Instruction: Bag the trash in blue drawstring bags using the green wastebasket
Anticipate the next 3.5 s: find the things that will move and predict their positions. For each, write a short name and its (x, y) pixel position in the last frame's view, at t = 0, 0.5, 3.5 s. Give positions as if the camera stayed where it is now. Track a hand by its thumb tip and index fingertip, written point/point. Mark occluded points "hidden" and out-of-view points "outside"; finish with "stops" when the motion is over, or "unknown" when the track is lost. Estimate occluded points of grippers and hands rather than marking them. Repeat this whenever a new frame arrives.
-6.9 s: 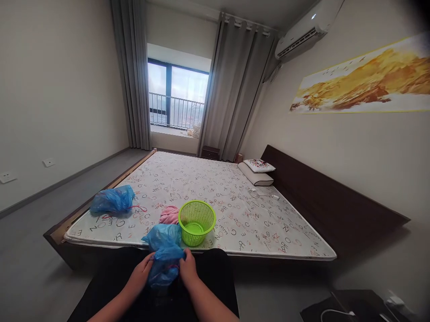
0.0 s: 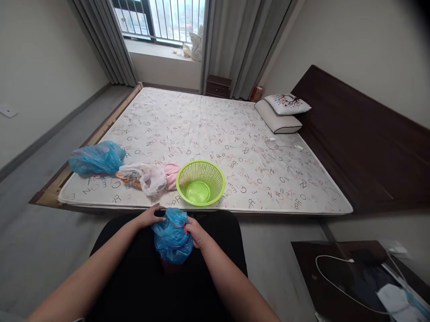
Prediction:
blue drawstring bag: (173, 236) (178, 236) (117, 147)
left hand: (166, 220)/(166, 207) (166, 222)/(168, 214) (160, 165)/(166, 162)
right hand: (181, 230)/(178, 224) (193, 217)/(185, 221) (174, 227)/(171, 219)

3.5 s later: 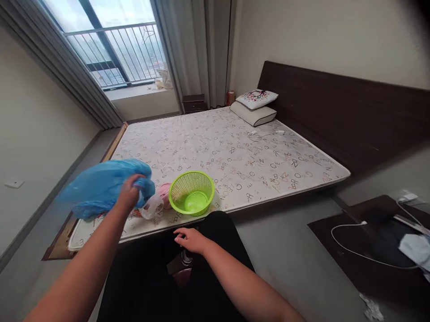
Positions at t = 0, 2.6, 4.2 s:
blue drawstring bag: (107, 182) (143, 216) (143, 216)
blue drawstring bag: (91, 210) (60, 270) (106, 273)
left hand: (149, 187)/(155, 183) (67, 256)/(69, 230) (84, 306)/(108, 293)
right hand: (176, 241)/(172, 234) (137, 262)/(135, 260) (102, 309)/(123, 294)

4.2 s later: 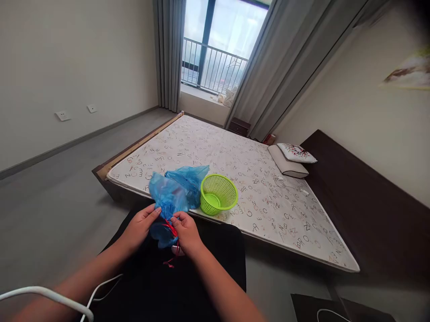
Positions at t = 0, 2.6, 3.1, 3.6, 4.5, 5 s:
blue drawstring bag: (167, 201) hidden hidden (187, 225) stops

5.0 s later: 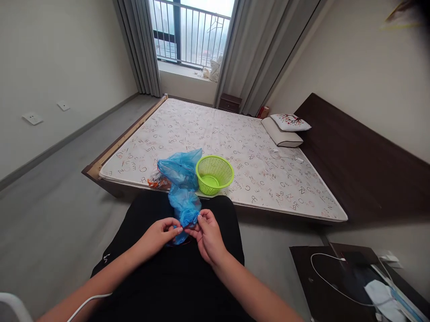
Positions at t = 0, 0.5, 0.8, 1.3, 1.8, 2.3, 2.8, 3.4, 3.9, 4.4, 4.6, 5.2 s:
blue drawstring bag: (184, 207) (184, 208) (187, 209) (184, 208) (184, 208) (184, 208) (183, 211) (176, 215) (178, 214) (182, 212) (185, 211) (183, 207)
left hand: (183, 227)/(181, 229) (176, 219)/(177, 222) (175, 220)/(175, 228) (178, 224)/(179, 228) (173, 219)/(173, 227) (176, 223)/(179, 232) (173, 215)/(162, 224) (148, 205)/(142, 212) (158, 208)/(150, 211) (173, 219)/(170, 217) (174, 215)/(174, 212) (186, 230)/(186, 229)
right hand: (199, 213)/(201, 215) (199, 214)/(202, 215) (203, 212)/(205, 212) (211, 209)/(207, 207) (195, 216)/(192, 221) (184, 226)/(185, 223) (200, 212)/(201, 216) (213, 209)/(215, 212) (205, 213)/(206, 214) (180, 241)/(177, 233) (187, 225)/(190, 224) (188, 231)/(192, 229)

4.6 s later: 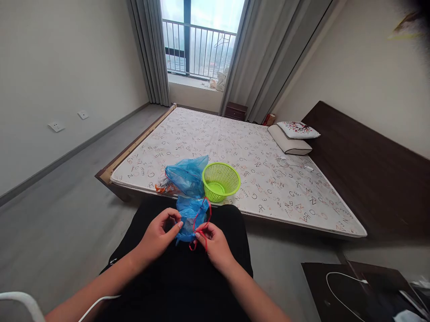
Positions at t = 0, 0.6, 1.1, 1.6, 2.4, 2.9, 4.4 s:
blue drawstring bag: (191, 217) (190, 213) (194, 213) (188, 216) (185, 221) (181, 219) (184, 215)
left hand: (182, 222)/(181, 219) (192, 237)/(193, 237) (182, 223)/(182, 229) (174, 219)/(174, 225) (179, 236)/(179, 236) (164, 213)/(167, 218) (167, 204)/(178, 209)
right hand: (194, 232)/(197, 232) (195, 238)/(198, 236) (216, 230)/(217, 233) (227, 227)/(229, 229) (214, 231)/(215, 227) (222, 222)/(215, 225) (229, 217)/(214, 214)

